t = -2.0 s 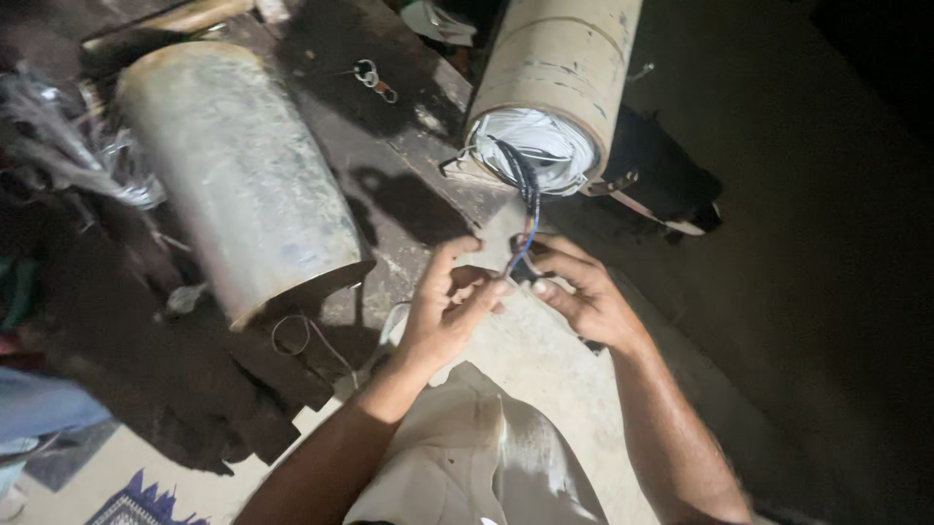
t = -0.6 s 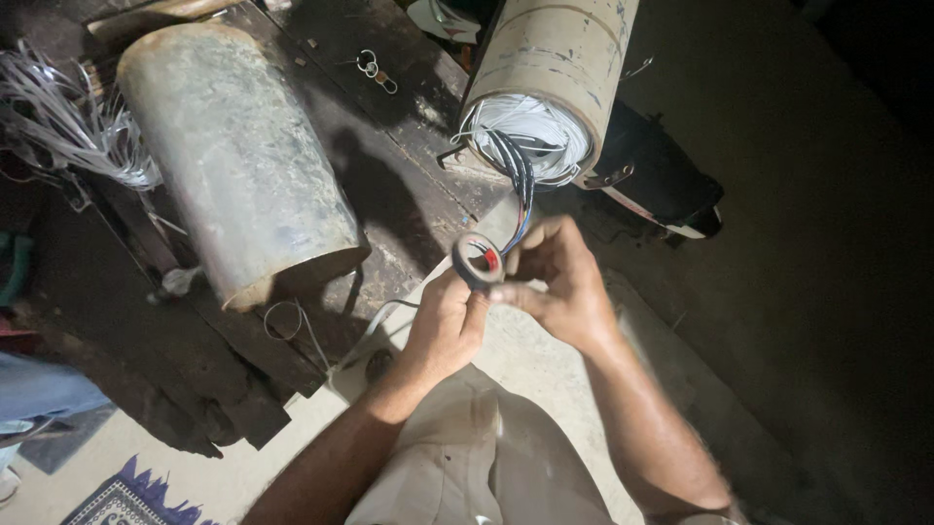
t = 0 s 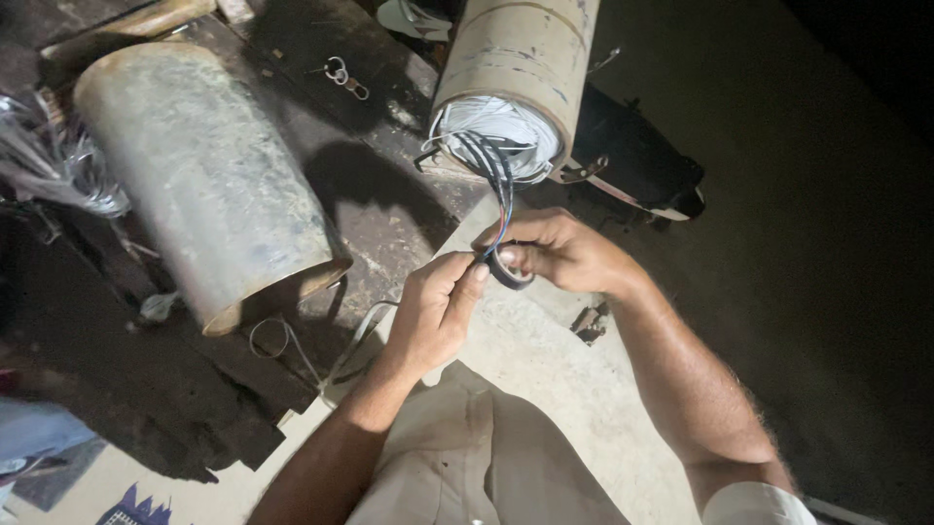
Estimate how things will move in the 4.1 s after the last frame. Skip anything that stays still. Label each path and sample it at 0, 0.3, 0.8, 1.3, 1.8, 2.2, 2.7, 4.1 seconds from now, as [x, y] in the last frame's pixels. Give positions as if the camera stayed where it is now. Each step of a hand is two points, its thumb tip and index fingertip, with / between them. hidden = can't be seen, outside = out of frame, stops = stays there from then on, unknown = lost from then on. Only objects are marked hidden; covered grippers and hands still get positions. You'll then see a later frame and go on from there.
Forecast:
black electrical tape roll: [509, 265] [507, 271] [463, 232] [515, 262] [507, 254] [495, 213] [512, 259] [504, 216]
black motor lead wire bundle: [505, 201] [499, 198] [501, 198] [500, 192] [521, 180] [510, 185] [499, 189] [513, 168]
left hand: [482, 268]/[480, 277] [480, 265]/[482, 253] [483, 266]/[483, 270] [486, 262]/[483, 270] [491, 261]/[495, 248] [493, 254]/[488, 266] [482, 249]/[489, 243] [501, 261]/[513, 245]
right hand: [501, 256]/[481, 247] [501, 256]/[492, 263] [471, 250]/[497, 227] [505, 250]/[491, 241] [537, 254]/[528, 225] [495, 227]/[509, 232] [511, 246]/[500, 234] [498, 252]/[532, 231]

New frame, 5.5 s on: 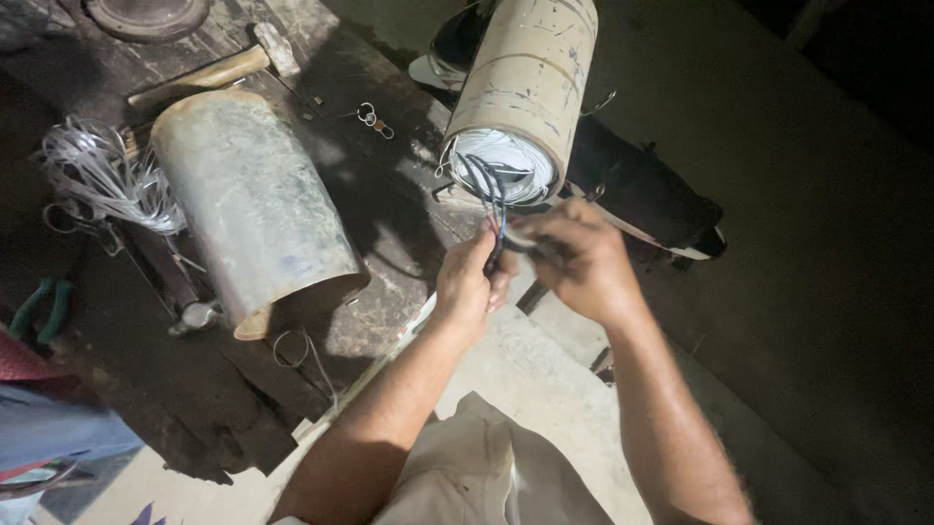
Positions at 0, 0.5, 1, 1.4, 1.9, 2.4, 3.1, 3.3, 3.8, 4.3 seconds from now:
black electrical tape roll: [525, 241] [516, 235] [506, 225] [539, 224] [476, 220] [526, 210] [509, 233] [536, 237] [514, 232] [493, 227]
black motor lead wire bundle: [498, 211] [502, 206] [492, 215] [498, 214] [482, 216] [489, 206] [490, 215] [484, 215] [478, 217] [473, 219]
left hand: [481, 228]/[503, 271] [495, 253]/[509, 236] [478, 227]/[503, 265] [490, 243]/[494, 241] [474, 224]/[502, 244] [494, 243]/[493, 234] [467, 217]/[500, 260] [470, 219]/[492, 260] [477, 258]/[478, 249] [454, 219]/[492, 264]
right hand: [535, 258]/[524, 230] [506, 253]/[519, 230] [533, 245]/[522, 214] [528, 241]/[541, 216] [515, 210]/[510, 189] [522, 225]/[529, 204] [522, 253]/[512, 220] [518, 243]/[528, 220] [438, 253]/[435, 216] [516, 252]/[504, 214]

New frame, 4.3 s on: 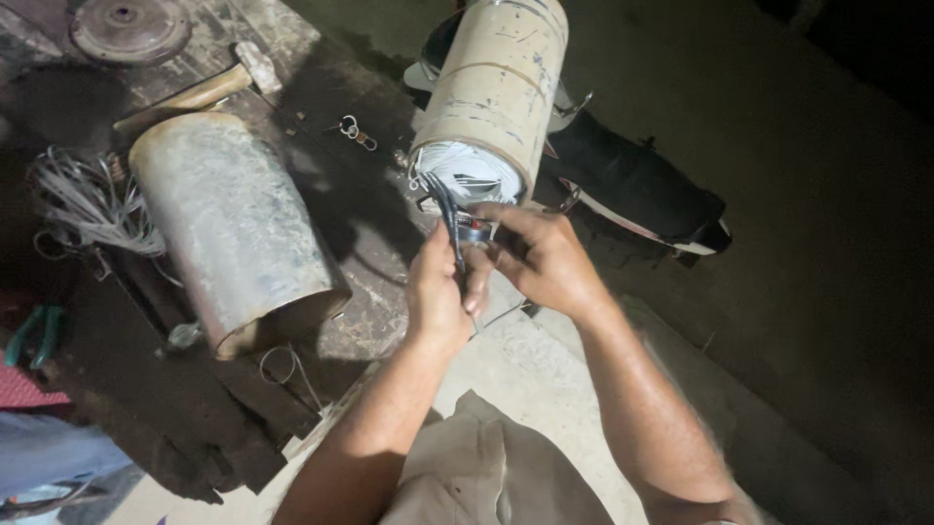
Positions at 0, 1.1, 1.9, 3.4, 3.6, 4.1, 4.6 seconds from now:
black electrical tape roll: [471, 229] [420, 224] [467, 243] [471, 408] [441, 384] [411, 300] [366, 264]
left hand: [433, 223]/[473, 266] [432, 229]/[481, 262] [442, 226]/[451, 211] [456, 234]/[474, 228] [460, 252]/[463, 238] [383, 352]/[374, 327] [363, 273]/[332, 231]
right hand: [496, 253]/[482, 216] [500, 206]/[496, 194] [478, 232]/[483, 232] [462, 392]/[451, 380] [444, 373]/[433, 364] [407, 276]/[410, 259] [429, 312]/[443, 307]

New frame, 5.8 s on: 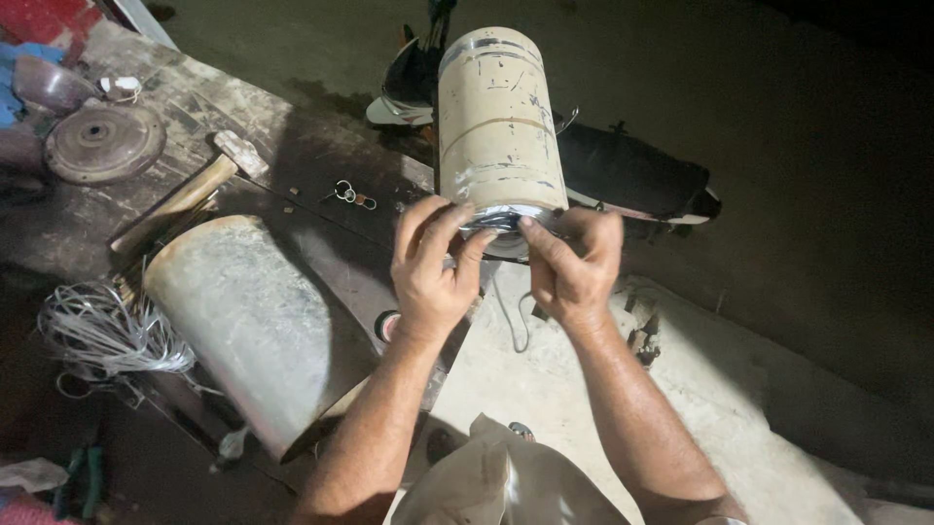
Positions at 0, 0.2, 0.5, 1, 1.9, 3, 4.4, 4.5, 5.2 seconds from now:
left hand: [491, 232]/[467, 205] [498, 244]/[480, 222] [494, 242]/[480, 231] [496, 246]/[480, 243] [480, 268]/[460, 251] [480, 262]/[463, 259] [464, 265]/[448, 248] [462, 264]/[446, 247] [466, 263]/[459, 248]
right hand: [529, 230]/[527, 222] [538, 224]/[543, 209] [541, 226]/[539, 210] [524, 241]/[524, 220] [521, 235]/[519, 218] [521, 243]/[518, 221] [528, 276]/[518, 226] [527, 276]/[518, 226] [521, 270]/[523, 228]

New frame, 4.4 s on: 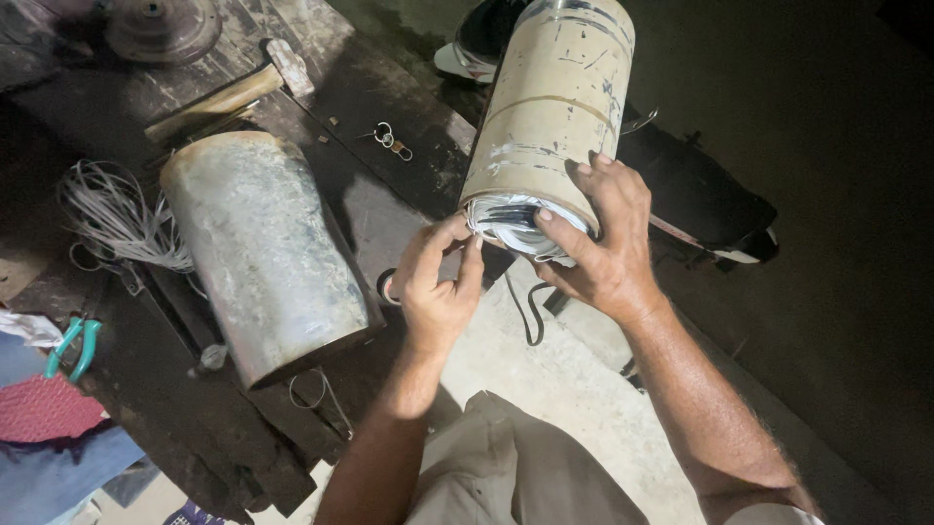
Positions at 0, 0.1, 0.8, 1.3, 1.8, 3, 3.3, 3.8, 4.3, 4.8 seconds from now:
left hand: [475, 240]/[461, 217] [472, 239]/[460, 217] [478, 238]/[472, 221] [481, 230]/[474, 209] [511, 268]/[497, 248] [536, 262]/[537, 251] [534, 262]/[539, 248] [532, 256]/[540, 243] [533, 255]/[536, 250] [527, 253]/[530, 247]
right hand: [539, 268]/[540, 213] [538, 268]/[539, 213] [533, 261]/[545, 217] [543, 264]/[541, 216] [542, 280]/[542, 215] [548, 272]/[539, 212] [544, 267]/[541, 216] [546, 266]/[543, 217] [564, 255]/[577, 244] [553, 260]/[566, 245]

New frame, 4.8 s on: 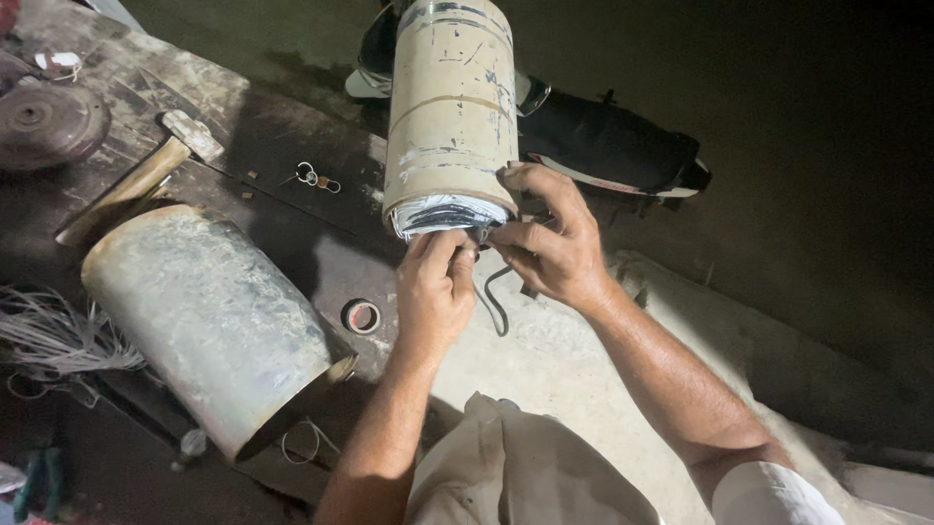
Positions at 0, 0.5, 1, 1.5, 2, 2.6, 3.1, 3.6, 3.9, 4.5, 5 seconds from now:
black motor lead wire bundle: [455, 220] [456, 220] [464, 220] [462, 228] [481, 232] [479, 228] [473, 226] [471, 229] [466, 232] [461, 235] [463, 242]
left hand: [466, 249]/[466, 243] [465, 254]/[461, 242] [485, 260]/[473, 250] [474, 254]/[472, 250] [481, 255]/[481, 247] [485, 254]/[478, 245] [486, 247]/[478, 243] [484, 244]/[476, 242] [487, 244]/[472, 252] [481, 245]/[471, 249] [479, 245]/[480, 233]
right hand: [491, 249]/[496, 232] [502, 250]/[481, 228] [508, 247]/[501, 229] [504, 249]/[497, 231] [519, 246]/[541, 221] [511, 244]/[534, 217] [499, 243]/[517, 222] [500, 240]/[516, 230] [504, 225]/[514, 222] [510, 238]/[506, 222] [513, 240]/[506, 220]

